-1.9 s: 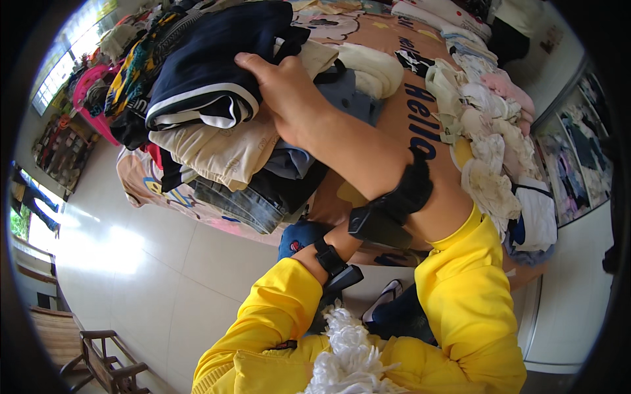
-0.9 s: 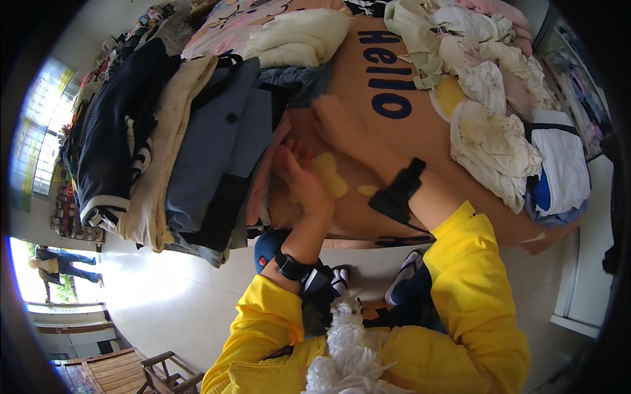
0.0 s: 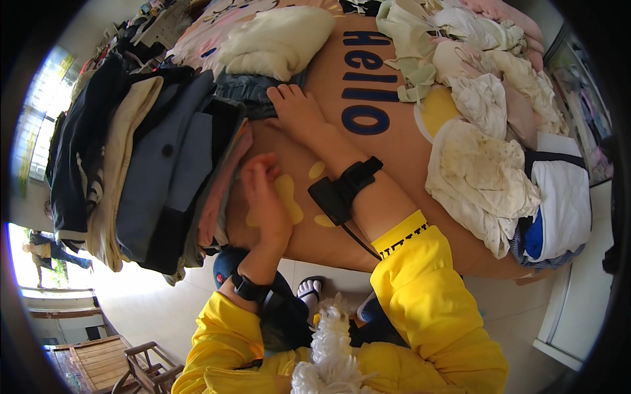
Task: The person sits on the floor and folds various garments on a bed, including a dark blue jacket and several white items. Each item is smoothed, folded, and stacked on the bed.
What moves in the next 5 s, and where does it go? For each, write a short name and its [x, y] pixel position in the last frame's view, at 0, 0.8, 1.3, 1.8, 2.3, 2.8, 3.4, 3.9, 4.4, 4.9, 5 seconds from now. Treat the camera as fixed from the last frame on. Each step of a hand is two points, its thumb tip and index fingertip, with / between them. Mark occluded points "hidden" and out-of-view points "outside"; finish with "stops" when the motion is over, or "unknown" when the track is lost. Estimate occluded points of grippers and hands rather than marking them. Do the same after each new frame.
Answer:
pale pink bra: [458, 61] [458, 61] [366, 94] [353, 104] stops
small white garment: [480, 101] [480, 101] [446, 85] [430, 122] stops
beige undergarment: [518, 77] [518, 77] [518, 77] [518, 77] [518, 77] [489, 61] [400, 72] [416, 88] stops
white underpants: hidden hidden [540, 100] [540, 100] [540, 100] [540, 100] [540, 100] [540, 100] [545, 81] [324, 200] [322, 203]
white sock: hidden hidden hidden hidden hidden hidden hidden hidden hidden [382, 180] [356, 202]
left hand: [257, 167]/[265, 157] [312, 170]/[312, 168] [315, 173]/[314, 172] [316, 179]/[313, 176] [319, 178]/[317, 176] [324, 174]/[319, 172] [320, 177]/[316, 174] [318, 173]/[314, 172] [319, 170]/[316, 168] [252, 146]/[281, 139] [262, 144]/[288, 141]
right hand: [271, 119]/[274, 91] [494, 96]/[515, 81] [393, 97]/[370, 64] [472, 61]/[477, 53] [521, 76]/[537, 74] [492, 88]/[503, 72] [447, 93]/[447, 70] [535, 116]/[547, 121] [550, 91]/[562, 92] [380, 219]/[370, 187] [362, 233]/[366, 188]

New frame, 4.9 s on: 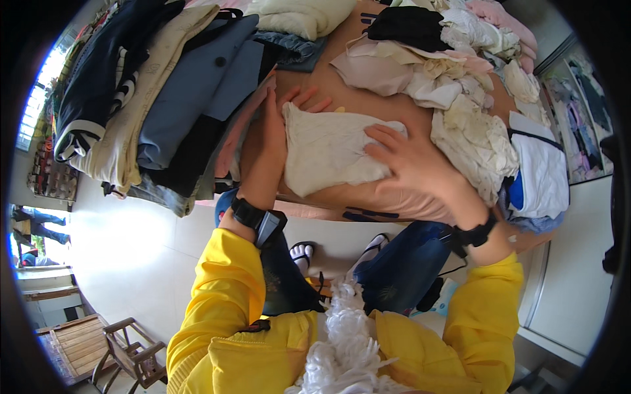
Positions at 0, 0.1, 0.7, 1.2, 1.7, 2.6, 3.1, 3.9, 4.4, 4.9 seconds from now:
white underpants: [335, 148] [335, 149] [337, 148] [329, 147] [341, 138] [483, 147] [439, 160] [436, 158] [440, 161] [441, 164]
stained cream shorts: [475, 146] [475, 146] [475, 146] [475, 146] [475, 146] [459, 126] [442, 174] [441, 182] [435, 190] [422, 203]
white sock: [392, 130] [375, 141] [401, 128] [327, 86] stops
left hand: [278, 89]/[302, 88] [289, 88]/[309, 91] [296, 108]/[295, 100] [305, 118]/[298, 102] [291, 99]/[310, 93] [325, 104]/[315, 95] [330, 107]/[323, 96] [402, 207]/[425, 178] [401, 196]/[408, 167] [416, 210]/[422, 169]
right hand: [388, 165]/[382, 134] [379, 167]/[382, 131] [405, 137]/[410, 131] [342, 149]/[355, 100] [333, 164]/[347, 118] [457, 151]/[473, 119] [460, 190]/[461, 164] [485, 148]/[492, 134] [449, 190]/[453, 151] [443, 193]/[448, 154]

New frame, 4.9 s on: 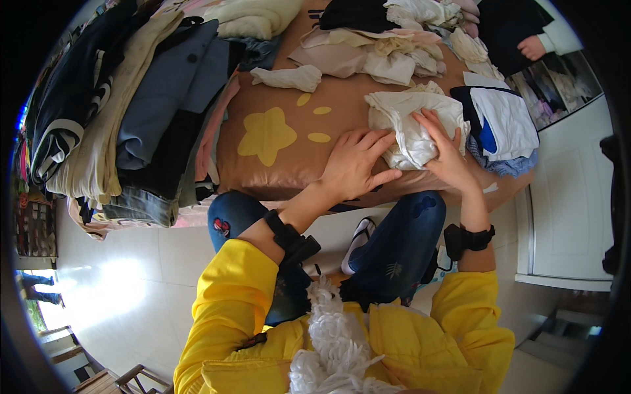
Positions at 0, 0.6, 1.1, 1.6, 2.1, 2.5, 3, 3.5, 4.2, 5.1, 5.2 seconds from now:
white underpants: [412, 123] [490, 77] [419, 116] [417, 115] [476, 100] [520, 101] [412, 114] [401, 118] [420, 128] stops
left hand: [398, 175]/[394, 136] [399, 170]/[401, 131] [388, 160]/[381, 136] [394, 162]/[384, 126] [393, 178]/[400, 136] [393, 177]/[400, 138] [392, 174]/[409, 142] [393, 180]/[410, 143] [333, 129]/[329, 119] [329, 135]/[331, 132] [329, 135]/[331, 131]
right hand: [418, 157]/[415, 118] [517, 87]/[497, 74] [459, 131]/[475, 126] [392, 161]/[416, 112] [495, 105]/[494, 100] [511, 111]/[524, 104] [431, 128]/[431, 94] [394, 106]/[394, 84] [341, 105]/[343, 106] [455, 249]/[452, 252] [451, 255]/[449, 258]

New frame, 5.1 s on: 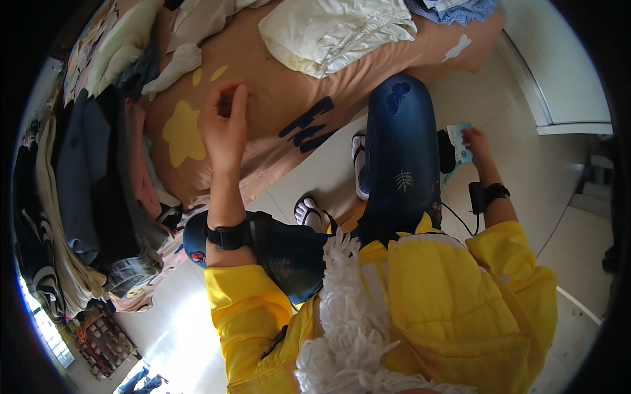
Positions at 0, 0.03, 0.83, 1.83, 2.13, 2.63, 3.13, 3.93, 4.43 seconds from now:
white sock: [175, 69] [175, 69] [175, 69] [174, 73] [187, 109] [183, 94] hidden hidden hidden
left hand: [241, 89]/[242, 84] [241, 89]/[242, 84] [253, 89]/[248, 81] [215, 70]/[186, 79] [172, 102]/[163, 102] [188, 88]/[155, 94] [227, 73]/[195, 66] [234, 77]/[211, 65] [235, 76]/[216, 65]
right hand: [462, 124]/[461, 129] [462, 133]/[461, 137] [452, 107]/[450, 99] [191, 64]/[184, 54] [207, 83]/[208, 82] [188, 1]/outside unknown

